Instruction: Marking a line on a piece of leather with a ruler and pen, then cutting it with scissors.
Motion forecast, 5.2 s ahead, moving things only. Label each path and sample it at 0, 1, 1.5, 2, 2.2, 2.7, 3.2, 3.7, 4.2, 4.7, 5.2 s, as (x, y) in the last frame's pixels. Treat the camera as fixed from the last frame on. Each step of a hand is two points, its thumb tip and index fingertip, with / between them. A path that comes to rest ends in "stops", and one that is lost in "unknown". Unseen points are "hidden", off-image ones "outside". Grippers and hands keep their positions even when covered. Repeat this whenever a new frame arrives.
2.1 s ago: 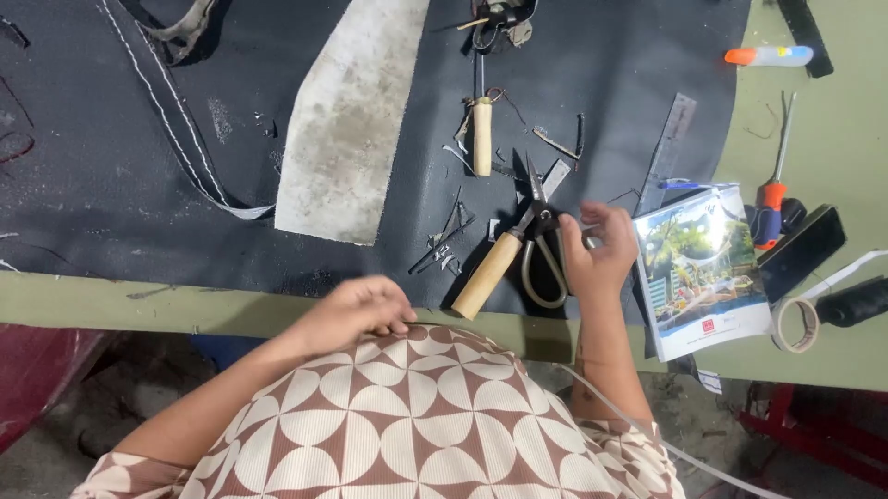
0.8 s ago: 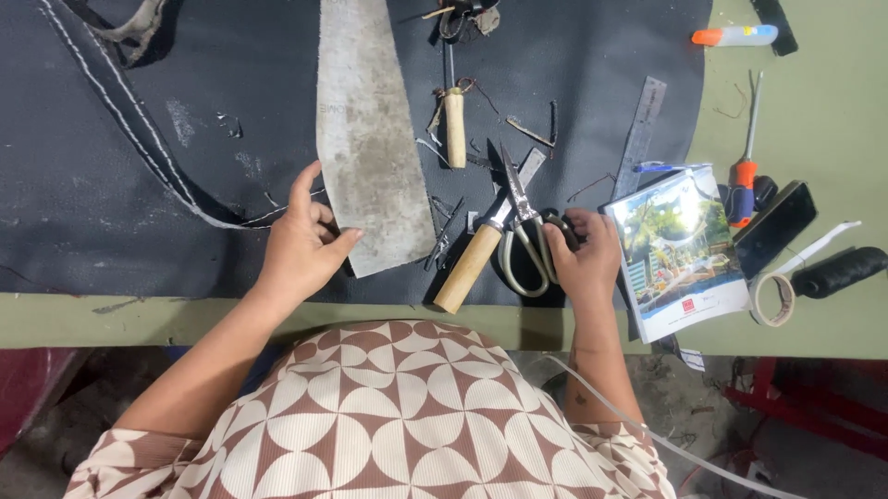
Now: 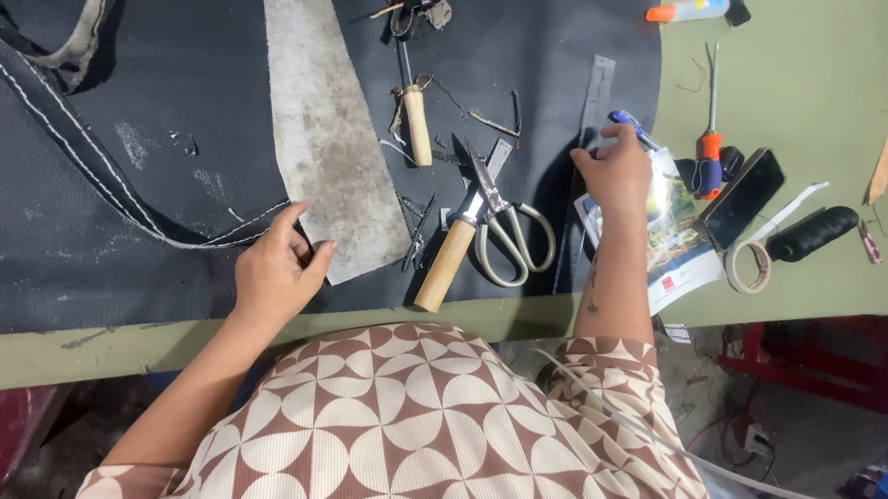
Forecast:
pale grey leather piece: (323, 139) (330, 139) (328, 152) (322, 148) (323, 149) (320, 147) (329, 161) (318, 153) stops
steel ruler: (594, 125) (505, 118) (389, 93) (321, 93) (323, 92) (323, 92) (330, 93) (326, 92) (328, 96) (334, 101) (337, 102)
left hand: (330, 245)/(305, 203) (335, 250)/(316, 217) (326, 266)/(327, 248) (329, 270)/(333, 259) (330, 271)/(333, 260) (335, 272)/(338, 264) (350, 99)/(332, 40) (339, 68)/(312, 3) (343, 122)/outside (345, 121)/outside (352, 123)/(318, 16)
right hand: (575, 155)/(605, 136) (500, 148)/(508, 120) (415, 167)/(430, 111) (345, 188)/(373, 131) (347, 183)/(372, 133) (347, 180)/(372, 129) (346, 185)/(367, 128) (348, 190)/(366, 131) (359, 226)/(378, 163) stops

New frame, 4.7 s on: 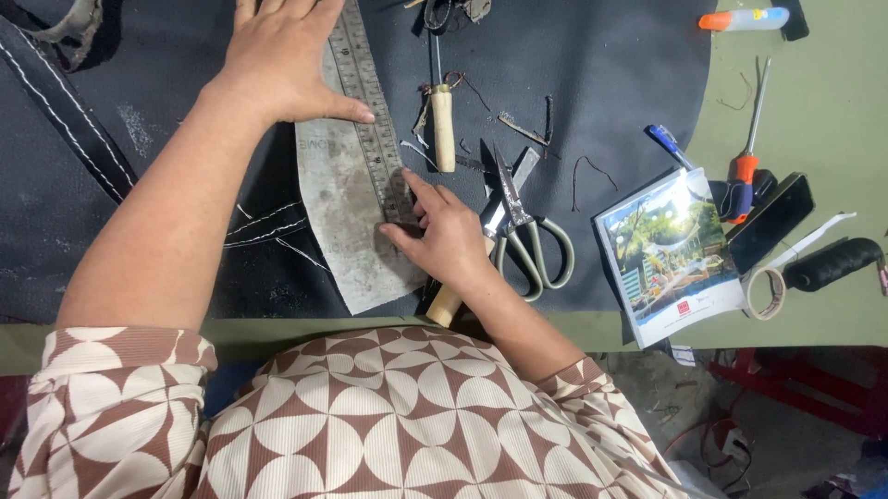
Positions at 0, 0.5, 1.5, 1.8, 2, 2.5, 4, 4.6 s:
blue ballpoint pen: (673, 150) (673, 150) (673, 150) (673, 150) (673, 150) (673, 150) (659, 141) outside
left hand: (372, 119)/outside (378, 119)/outside (377, 128)/(351, 4) (377, 128)/(351, 4) (375, 128)/(352, 9) (377, 135)/(353, 9) (378, 133)/(357, 8) (379, 136)/(358, 22)
right hand: (386, 230)/(406, 169) (384, 230)/(401, 170) (387, 230)/(403, 170) (387, 230)/(403, 170) (386, 230)/(404, 170) (387, 230)/(405, 171) (656, 144)/(659, 126) outside

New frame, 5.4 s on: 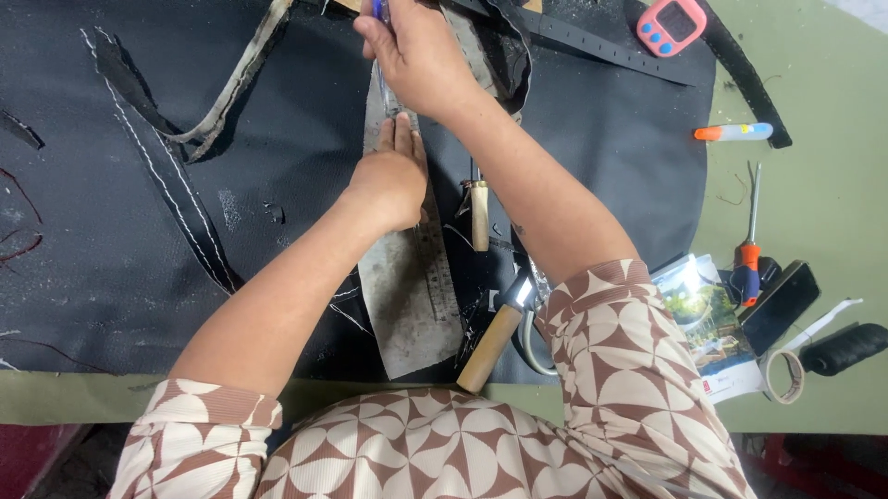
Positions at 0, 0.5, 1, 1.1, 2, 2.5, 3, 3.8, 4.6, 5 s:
blue ballpoint pen: (379, 39) (379, 26) (381, 27) (387, 30) (376, 15) (381, 26) (414, 151) (452, 294) (448, 300) (446, 301)
left hand: (422, 213)/(416, 131) (419, 211)/(417, 131) (414, 208)/(415, 132) (416, 212)/(415, 132) (415, 210)/(416, 131) (419, 213)/(416, 132) (417, 211)/(415, 132) (424, 223)/(415, 129) (420, 216)/(410, 126) (422, 229)/(421, 208)
right hand: (362, 22)/(368, 25) outside (362, 1)/(364, 7) outside outside/(369, 1) outside/(363, 17) outside (430, 310)/(432, 258) (424, 322)/(434, 259) (428, 328)/(433, 262)

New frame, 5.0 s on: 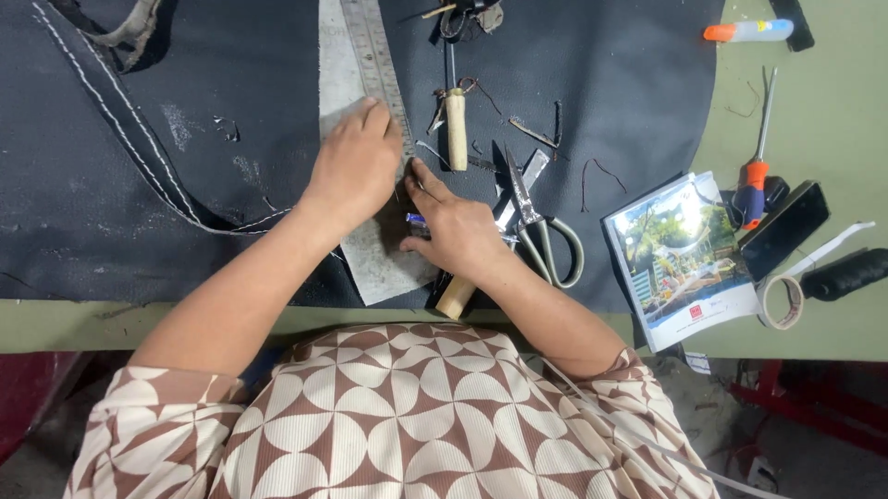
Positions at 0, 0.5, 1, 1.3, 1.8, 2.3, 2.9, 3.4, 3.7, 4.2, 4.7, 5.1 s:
steel ruler: (386, 100) (382, 99) (387, 100) (386, 104) (389, 107) (383, 89) (385, 94) (386, 94) (384, 92) (383, 94) (372, 73) (371, 72)
blue ballpoint pen: (419, 219) (419, 219) (425, 51) (373, 39) (356, 37) outside outside outside outside (374, 10) (391, 88) (398, 96)
left hand: (394, 145)/(391, 121) (403, 180)/(394, 135) (420, 203)/(396, 132) stops
right hand: (406, 253)/(408, 183) (408, 250)/(408, 188) (382, 50)/(399, 60) (343, 53)/(362, 53) (331, 45)/(346, 38) outside (320, 13)/(343, 11) (317, 6)/outside unknown

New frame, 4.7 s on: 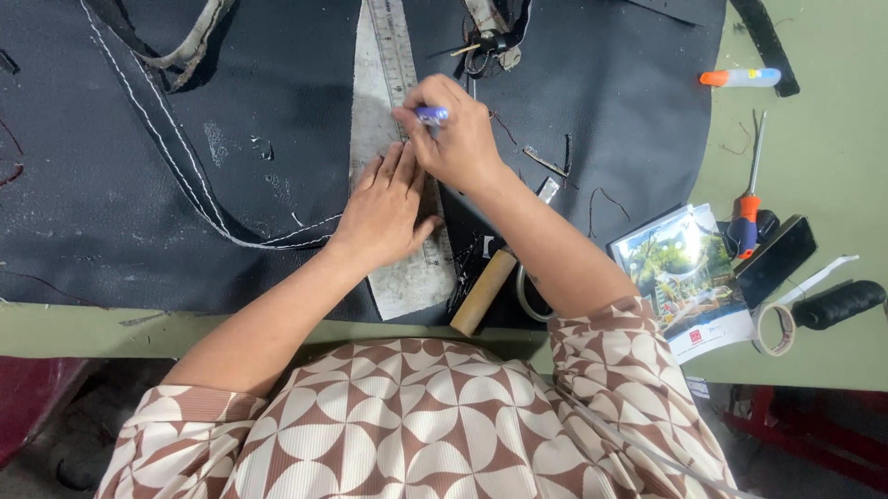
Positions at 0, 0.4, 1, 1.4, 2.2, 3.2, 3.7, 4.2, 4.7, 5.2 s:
steel ruler: (401, 100) (400, 99) (409, 112) (412, 120) (416, 141) (416, 142) (419, 144) (418, 140) (413, 133) (420, 124)
blue ballpoint pen: (425, 115) (432, 122) (446, 151) (515, 182) (439, 192) (435, 228) (470, 212) (437, 202) (434, 204) (444, 166)
left hand: (439, 219)/(422, 157) (440, 220)/(422, 154) (441, 222)/(427, 161) (430, 203)/(427, 148) (379, 150)/(419, 103) (385, 151)/(422, 109) (403, 155)/(421, 105) (403, 133)/(424, 107) (398, 80)/(411, 77) (407, 106)/(400, 97)
right hand: (401, 108)/(414, 113) (405, 114)/(417, 119) (415, 145)/(430, 146) (510, 173)/(504, 173) (424, 188)/(425, 185) (421, 217)/(422, 218) (451, 219)/(446, 206) (421, 229)/(419, 202) (419, 230)/(417, 204) (430, 170)/(420, 151)

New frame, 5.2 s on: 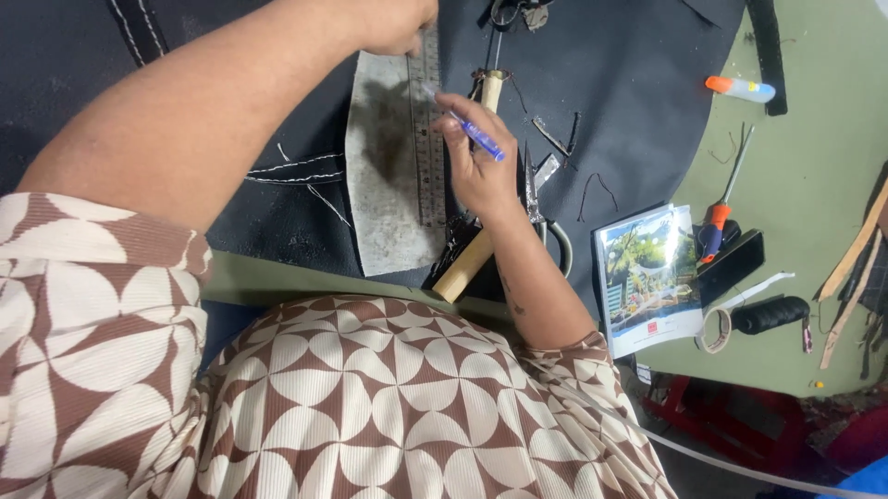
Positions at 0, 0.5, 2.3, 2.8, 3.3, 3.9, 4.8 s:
pale grey leather piece: (391, 125) (391, 125) hidden (385, 76) (367, 78) (360, 78) (358, 76)
steel ruler: (426, 76) (429, 58) (440, 106) (415, 97) (410, 98) (409, 94) (407, 91)
blue ballpoint pen: (462, 123) (440, 95) (484, 192) (451, 191) (439, 201) stops
right hand: (449, 124)/(437, 102) (416, 85)/(414, 76) (452, 192)/(463, 196) (405, 218)/(436, 188) (398, 226)/(425, 196) stops

